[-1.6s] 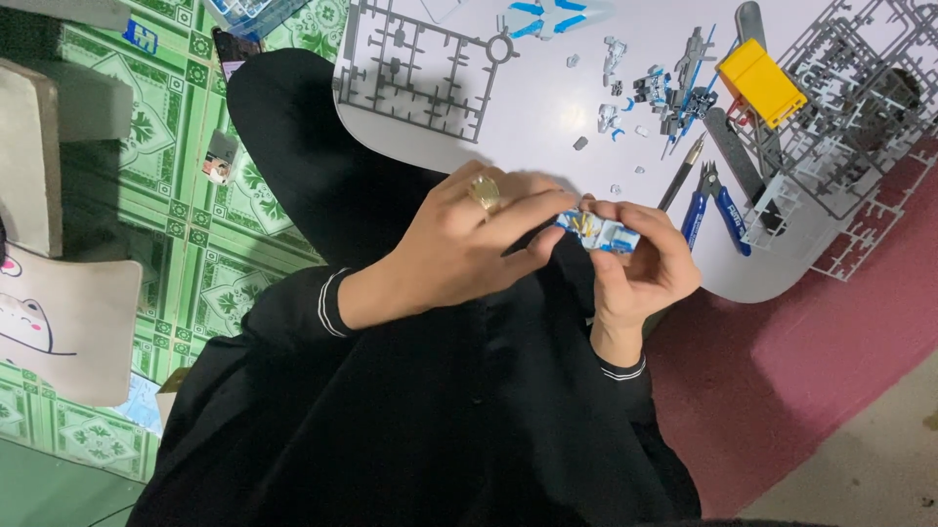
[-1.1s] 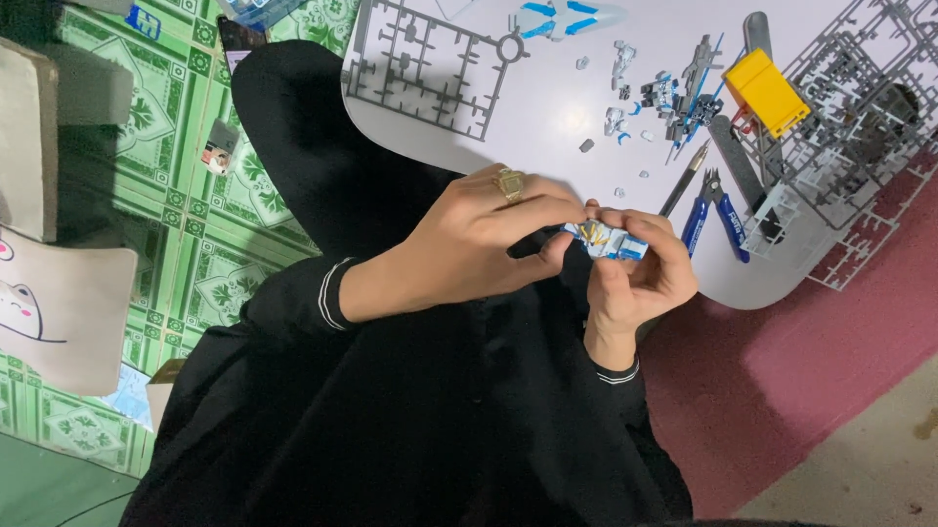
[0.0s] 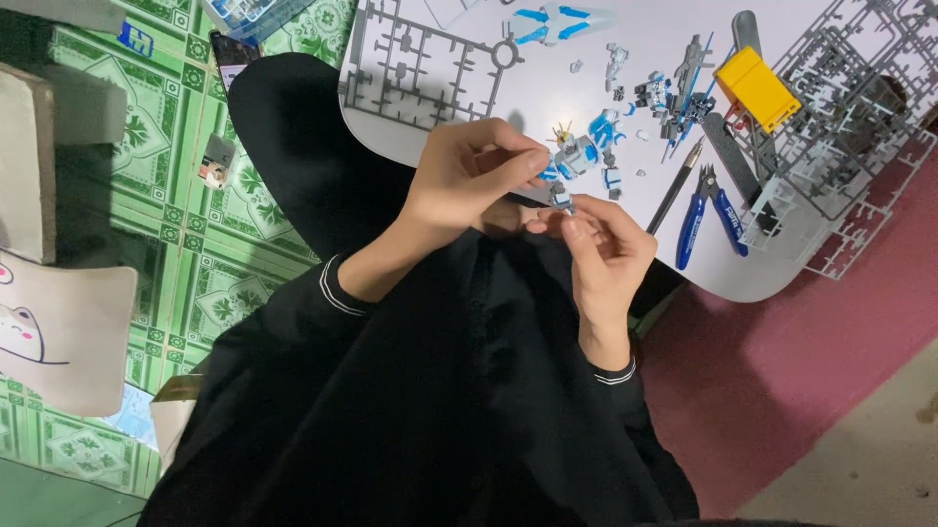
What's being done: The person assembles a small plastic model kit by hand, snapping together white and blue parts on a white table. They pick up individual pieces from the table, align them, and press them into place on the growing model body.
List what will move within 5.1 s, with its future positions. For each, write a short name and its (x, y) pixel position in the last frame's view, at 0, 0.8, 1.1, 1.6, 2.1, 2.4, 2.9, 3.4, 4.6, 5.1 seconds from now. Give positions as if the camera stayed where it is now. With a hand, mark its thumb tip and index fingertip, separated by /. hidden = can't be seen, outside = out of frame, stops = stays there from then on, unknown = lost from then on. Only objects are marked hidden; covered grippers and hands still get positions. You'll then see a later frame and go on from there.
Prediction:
white and blue robot model torso: (577, 158) (540, 166) (541, 161) (510, 150) (479, 169) (474, 178) (503, 195) (546, 197) (568, 205) (561, 198)
small curved blue armor piece: (613, 141) (613, 141) (613, 141) hidden hidden hidden (616, 182) (630, 231) (631, 250) (673, 225)
left hand: (538, 155)/(540, 155) (511, 166)/(507, 167) (514, 160)/(506, 159) (472, 146)/(482, 149) (441, 175)/(452, 160) (431, 174)/(460, 157) (461, 190)/(498, 150) (511, 208)/(531, 160) (533, 214)/(549, 173) (524, 195)/(538, 160)
right hand: (565, 217)/(565, 198) (534, 209)/(533, 200) (533, 205)/(533, 194) (602, 129)/(604, 126) (607, 141)/(606, 145) (606, 162)/(613, 166) (627, 183)/(626, 179) (630, 231)/(644, 236) (623, 246)/(647, 244) (683, 219)/(688, 218)

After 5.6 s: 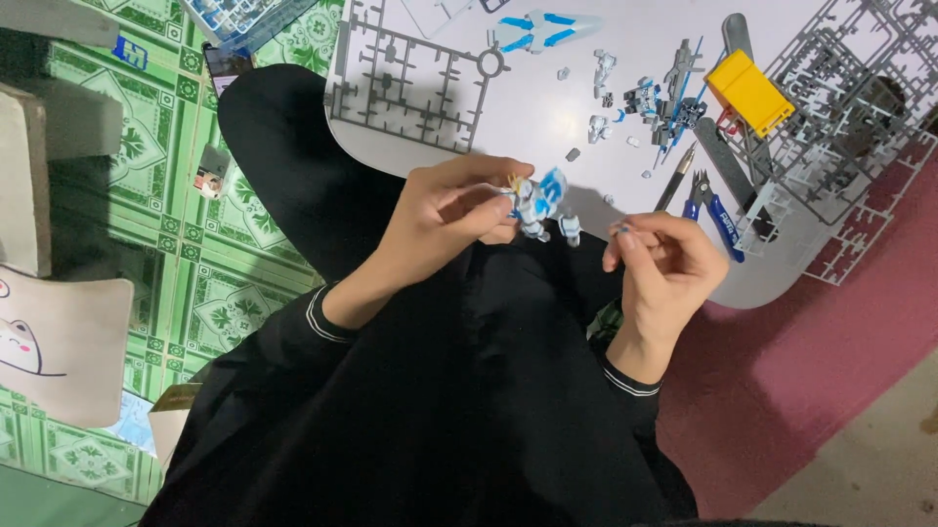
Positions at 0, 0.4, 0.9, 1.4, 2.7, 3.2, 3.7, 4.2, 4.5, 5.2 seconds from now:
white and blue robot model torso: (536, 202) (533, 224) (533, 212) (551, 198) (549, 217) (546, 208) (539, 207) (519, 217) (519, 214) (535, 215)
small curved blue armor piece: (623, 227) (609, 253) (611, 251) (614, 225) hidden hidden hidden hidden hidden hidden
left hand: (510, 201)/(521, 167) (511, 219)/(535, 194) (508, 205)/(527, 176) (529, 211)/(535, 167) (528, 223)/(527, 198) (522, 211)/(525, 189) (536, 223)/(543, 176) (556, 243)/(562, 198) (552, 237)/(560, 190) (543, 249)/(550, 184)
right hand: (624, 233)/(637, 223) (609, 252)/(618, 245) (610, 249)/(619, 240) (624, 231)/(618, 221) (584, 230)/(587, 224) (577, 229)/(590, 209) (586, 227)/(595, 222) (572, 234)/(583, 232) (577, 230)/(573, 230) (578, 229)/(564, 229)

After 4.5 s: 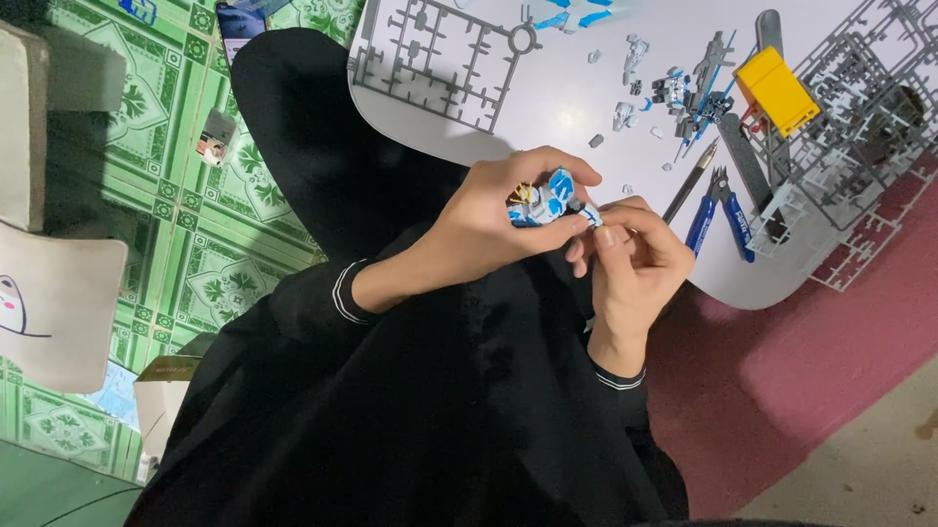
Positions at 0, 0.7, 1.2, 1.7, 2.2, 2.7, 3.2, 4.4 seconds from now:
white and blue robot model torso: (545, 202) (561, 205) (566, 201) (578, 216) (576, 222) (580, 224) (579, 220) (556, 224)
left hand: (581, 227)/(592, 179) (571, 238)/(580, 174) (571, 239)/(580, 163) (573, 247)/(584, 199) (561, 253)/(573, 186) (566, 240)/(568, 202) (569, 235)/(572, 205) (537, 250)/(554, 194)
right hand: (602, 223)/(596, 223) (603, 222)/(586, 222) (603, 216)/(584, 218) (621, 214)/(617, 199) (631, 221)/(635, 208) (632, 228)/(646, 212) (630, 233)/(640, 224) (620, 184)/(617, 178)

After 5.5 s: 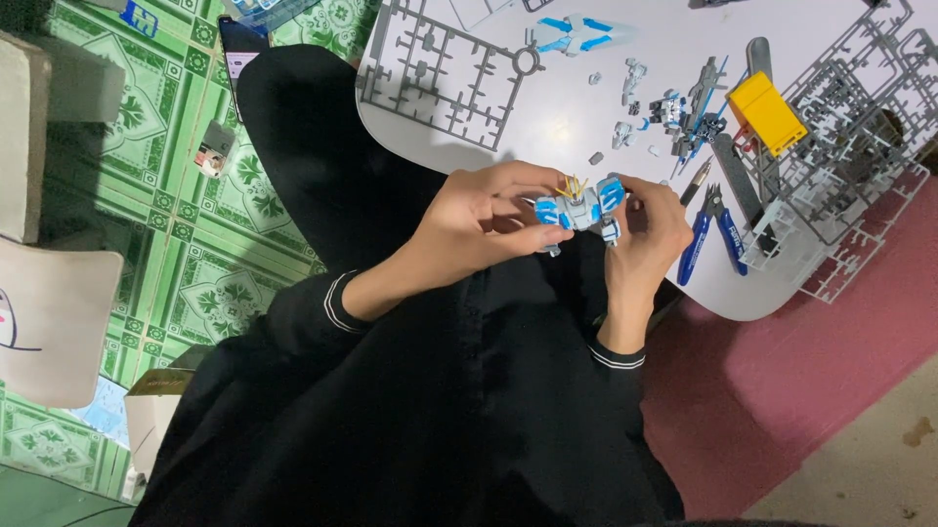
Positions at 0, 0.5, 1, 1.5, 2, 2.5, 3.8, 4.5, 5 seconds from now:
white and blue robot model torso: (580, 208) (585, 208) (577, 193) (575, 194) (581, 184) (580, 182) (600, 241) (498, 169) (515, 164)
left hand: (555, 239)/(563, 187) (558, 234)/(572, 180) (548, 201)/(557, 163) (549, 193)/(558, 168) (549, 186)/(548, 170) (534, 179)/(563, 182) (568, 275)/(574, 229) (509, 195)/(494, 147) (538, 184)/(518, 137)
right hand: (616, 177)/(616, 176) (621, 168)/(630, 167) (634, 172)/(629, 164) (637, 181)/(631, 173) (672, 185)/(671, 175) (672, 183)/(671, 174) (662, 186)/(658, 177) stops

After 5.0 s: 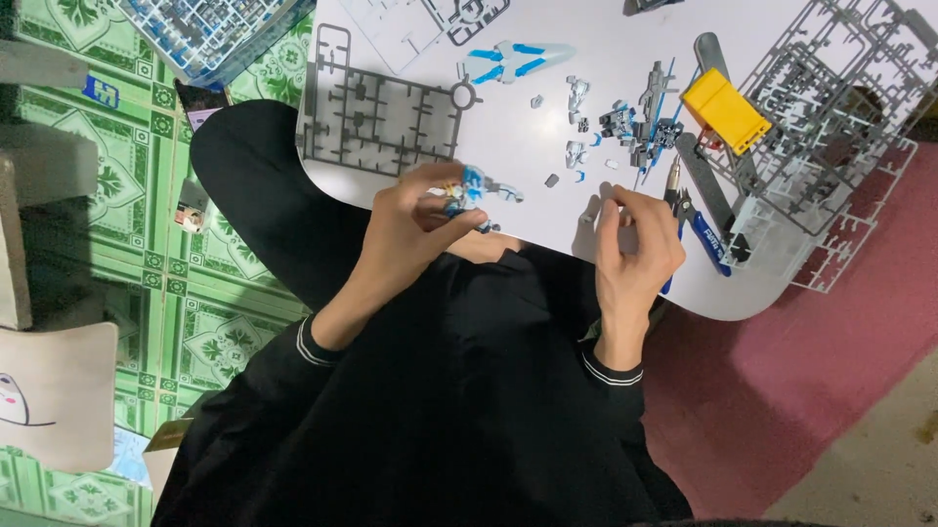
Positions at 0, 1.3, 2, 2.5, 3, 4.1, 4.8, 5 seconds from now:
white and blue robot model torso: (466, 193) (521, 176) (506, 181) (495, 164) (499, 179) stops
dark model backpack with blue rods: (664, 135) (664, 135) (667, 157) (660, 168) (668, 170) stops
left hand: (486, 214)/(465, 167) (537, 121)/(532, 107) (526, 205)/(530, 177) (514, 181)/(516, 153) (417, 275)/(430, 263) (333, 303)/(353, 285) (375, 275)/(384, 259) (484, 224)/(512, 201)
right hand: (615, 197)/(611, 187) (609, 229)/(620, 217) (674, 184)/(678, 151) (666, 179)/(669, 161) (627, 195)/(619, 186) (624, 184)/(621, 168) (620, 200)/(619, 191) (637, 210)/(633, 202)

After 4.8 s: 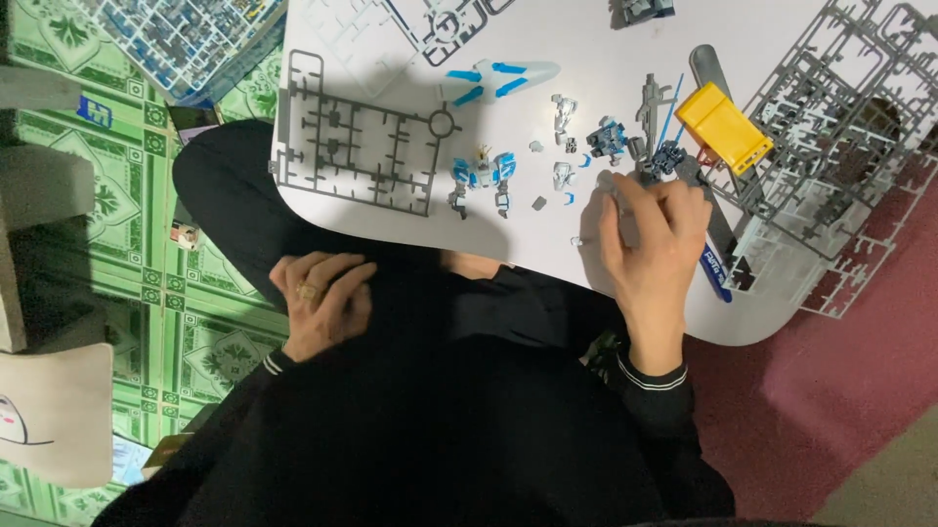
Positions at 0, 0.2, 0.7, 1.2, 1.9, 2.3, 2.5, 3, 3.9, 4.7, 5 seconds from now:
white model leg section: (563, 107) (563, 107) hidden hidden hidden hidden hidden (597, 241) (523, 238) (515, 238) hidden
small white armor piece: (560, 135) (560, 135) (560, 135) (560, 135) (562, 137) (575, 155) (686, 226) (681, 282) (624, 226) hidden hidden
left hand: (370, 278)/(377, 262) (470, 221)/(494, 197) (553, 126)/(543, 134) (548, 104)/(549, 115) (556, 128)/(556, 101) (559, 125)/(560, 114) (553, 130)/(576, 117) (570, 239)/(621, 228) (515, 247)/(518, 231) (511, 242)/(513, 228) (515, 241)/(510, 225)
right hand: (611, 189)/(609, 181) (630, 199)/(625, 191) (619, 244)/(624, 234) (596, 228)/(608, 214) (565, 162)/(568, 137) (585, 167)/(594, 151) (696, 248)/(688, 223) (695, 293)/(693, 280) (628, 237)/(631, 228) (531, 203)/(544, 190) (541, 199)/(547, 189)

